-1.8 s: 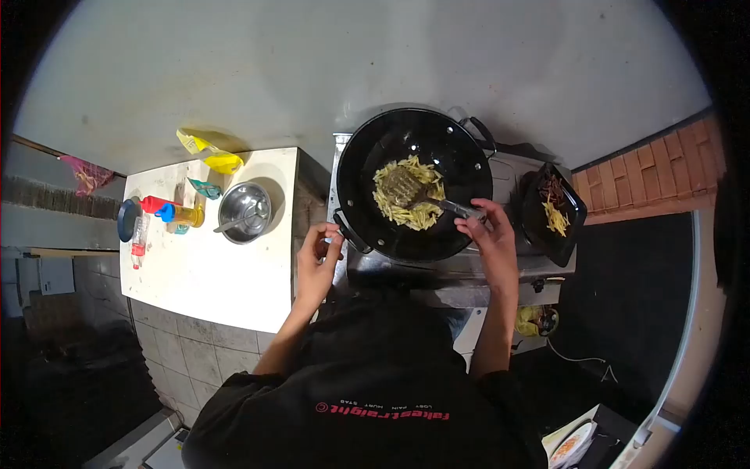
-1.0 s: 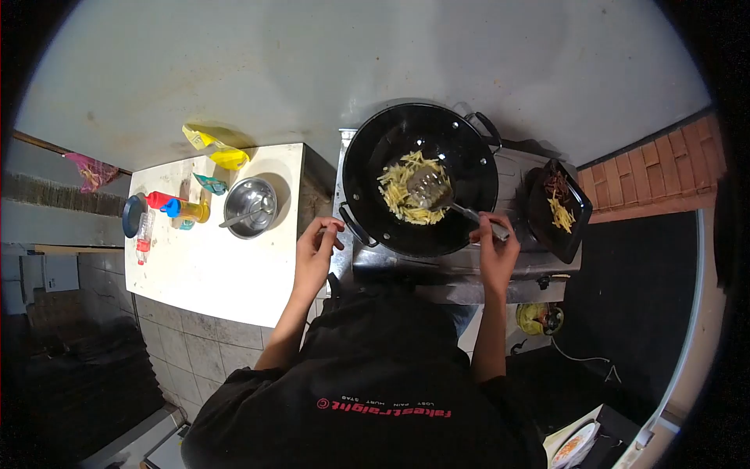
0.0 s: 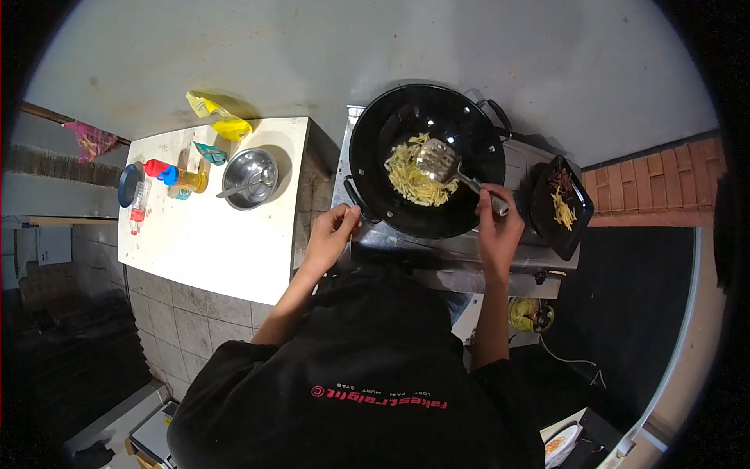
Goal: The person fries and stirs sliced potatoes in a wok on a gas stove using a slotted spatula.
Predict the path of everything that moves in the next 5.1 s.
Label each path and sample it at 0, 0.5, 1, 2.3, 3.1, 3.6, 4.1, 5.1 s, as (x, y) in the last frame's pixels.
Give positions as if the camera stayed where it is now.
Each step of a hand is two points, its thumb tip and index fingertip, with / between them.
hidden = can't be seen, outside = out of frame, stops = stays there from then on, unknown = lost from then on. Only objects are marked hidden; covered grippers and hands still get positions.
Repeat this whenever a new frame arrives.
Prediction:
slotted metal spatula: (459, 176) (485, 157) (478, 157) (432, 192) (402, 208) (405, 178) (435, 180) (430, 226)
left hand: (357, 209)/(356, 228) (341, 202)/(333, 220) (340, 203)/(313, 228) (344, 214)/(320, 227) (344, 222)/(323, 232) (349, 220)/(327, 231) (341, 220)/(321, 232) (345, 227)/(323, 235)
right hand: (485, 193)/(485, 189) (492, 185)/(493, 176) (494, 181)/(495, 172) (434, 234)/(433, 220) (406, 278)/(399, 251) (401, 224)/(401, 202) (442, 222)/(442, 209) (440, 285)/(426, 261)

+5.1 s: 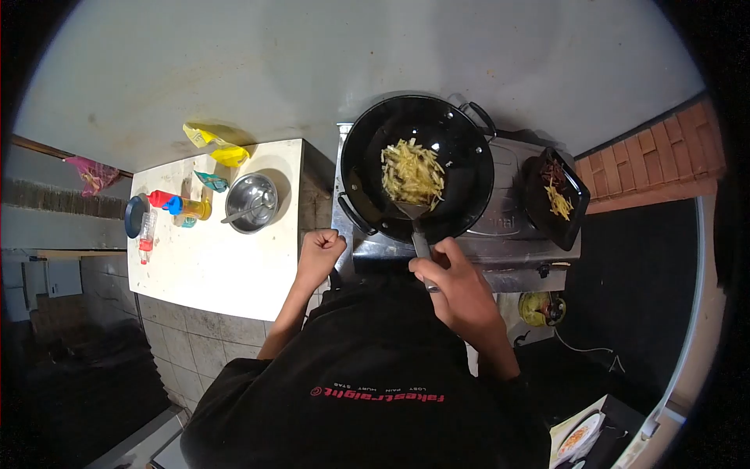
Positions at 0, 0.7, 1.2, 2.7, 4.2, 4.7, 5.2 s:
slotted metal spatula: (418, 232) (463, 135) (428, 150) (453, 119) (450, 165) (442, 190) (432, 231)
pile of pale yellow potato strips: (412, 175) (417, 176) (418, 180) (415, 176) (403, 182) (404, 188) (404, 182)
left hand: (343, 241)/(322, 251) (348, 243)/(328, 257) (347, 245)/(326, 257) (352, 242)/(334, 253) (329, 241)/(310, 254) (328, 237)/(310, 253) (334, 239)/(315, 251)
right hand: (434, 287)/(418, 265) (477, 153)/(473, 141) (446, 156)/(439, 153) (466, 140)/(463, 130) (469, 149)/(471, 153) (451, 224)/(448, 211) (445, 298)/(430, 273)

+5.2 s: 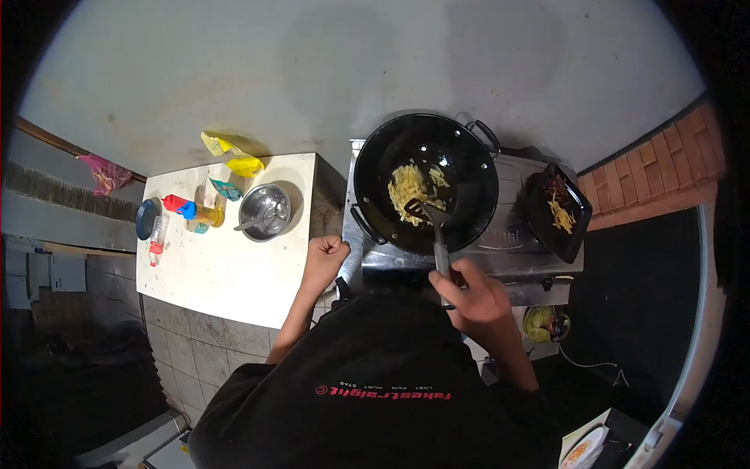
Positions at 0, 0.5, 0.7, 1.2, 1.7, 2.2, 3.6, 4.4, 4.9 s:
slotted metal spatula: (438, 238) (449, 214) (471, 201) (483, 187) (452, 169) (473, 158) (440, 157) (409, 207) (430, 196)
right hand: (450, 301)/(436, 276) (454, 260)/(446, 238) (472, 232)/(471, 218) (474, 162)/(494, 160) (461, 175)/(464, 165) (480, 153)/(485, 148) (449, 176)/(448, 176) (401, 242)/(405, 228) (428, 208)/(432, 202)

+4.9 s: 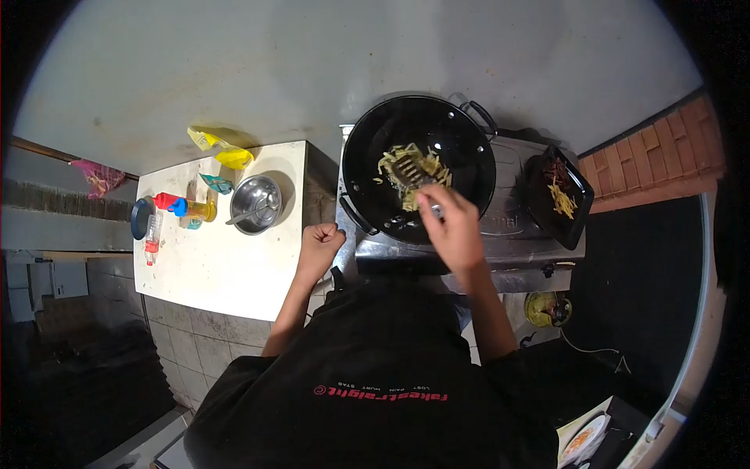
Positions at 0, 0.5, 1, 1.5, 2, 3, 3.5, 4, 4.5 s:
slotted metal spatula: (422, 185) (442, 126) (418, 121) (430, 141) (434, 141) (438, 165) (418, 201) (383, 219) (458, 169)
right hand: (420, 199)/(424, 192) (452, 128)/(455, 127) (436, 126)/(433, 126) (447, 139)/(443, 141) (447, 133)/(445, 132) (455, 153)/(461, 158) (432, 257)/(419, 232) (393, 264)/(380, 241) (475, 179)/(478, 168)

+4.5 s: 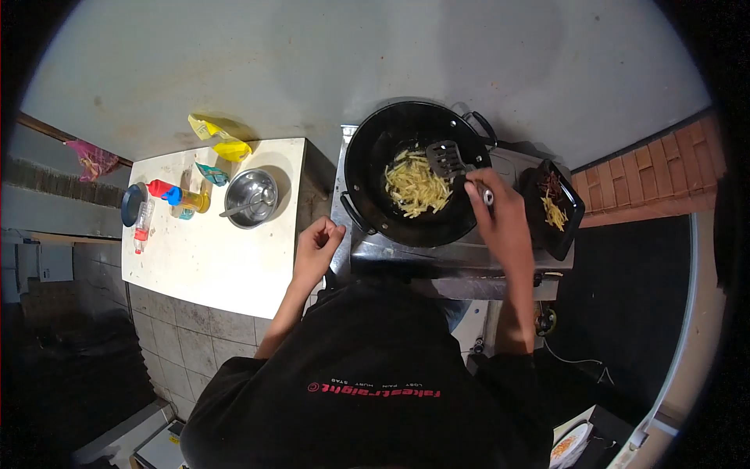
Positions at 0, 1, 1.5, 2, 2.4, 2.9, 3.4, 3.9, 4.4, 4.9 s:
slotted metal spatula: (463, 174) (478, 176) (452, 178) (422, 202) (417, 211) (394, 220) (394, 198) (449, 154) (423, 170) (422, 166)
right hand: (478, 184)/(482, 174) (486, 167)/(495, 166) (465, 163)/(468, 167) (421, 244)/(421, 233) (424, 274)/(413, 254) (397, 272)/(390, 250) (397, 252)/(389, 225) (455, 181)/(453, 171) (439, 184)/(433, 180) (439, 176)/(428, 170)

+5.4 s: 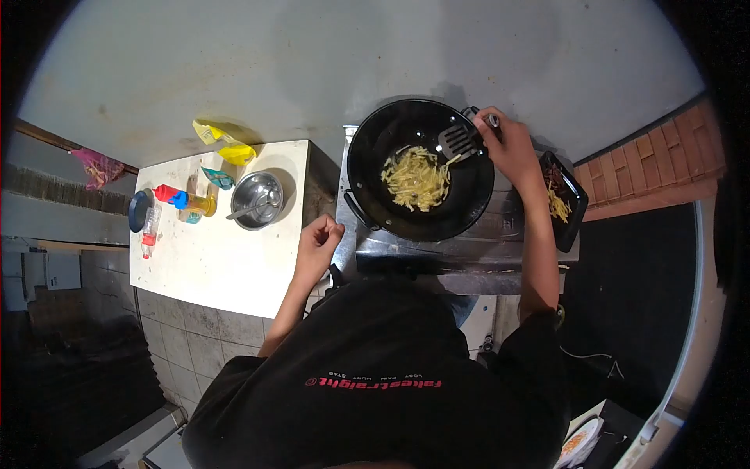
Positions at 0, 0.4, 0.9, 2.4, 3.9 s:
slotted metal spatula: (472, 134) (440, 154) (415, 200) (444, 189) (448, 190)
right hand: (478, 121)/(481, 121) (458, 145)/(453, 149) (442, 255)/(422, 233) (464, 195)/(467, 197) (472, 176)/(472, 190)

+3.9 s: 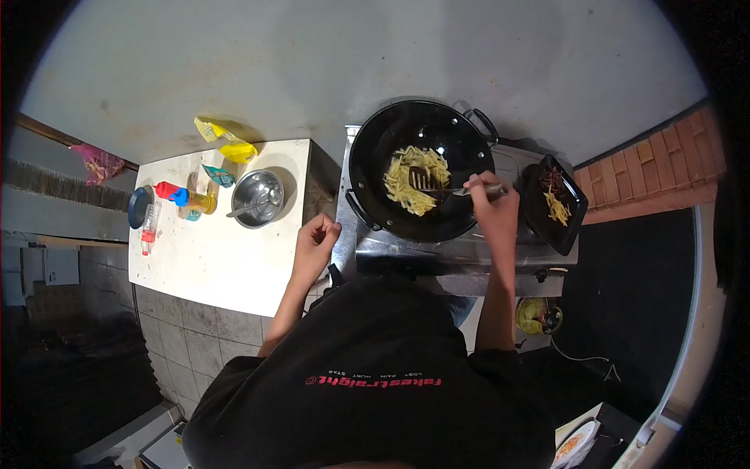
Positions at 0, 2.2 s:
slotted metal spatula: (450, 191) (436, 197)
right hand: (473, 178)/(474, 191) (447, 205)/(451, 205)

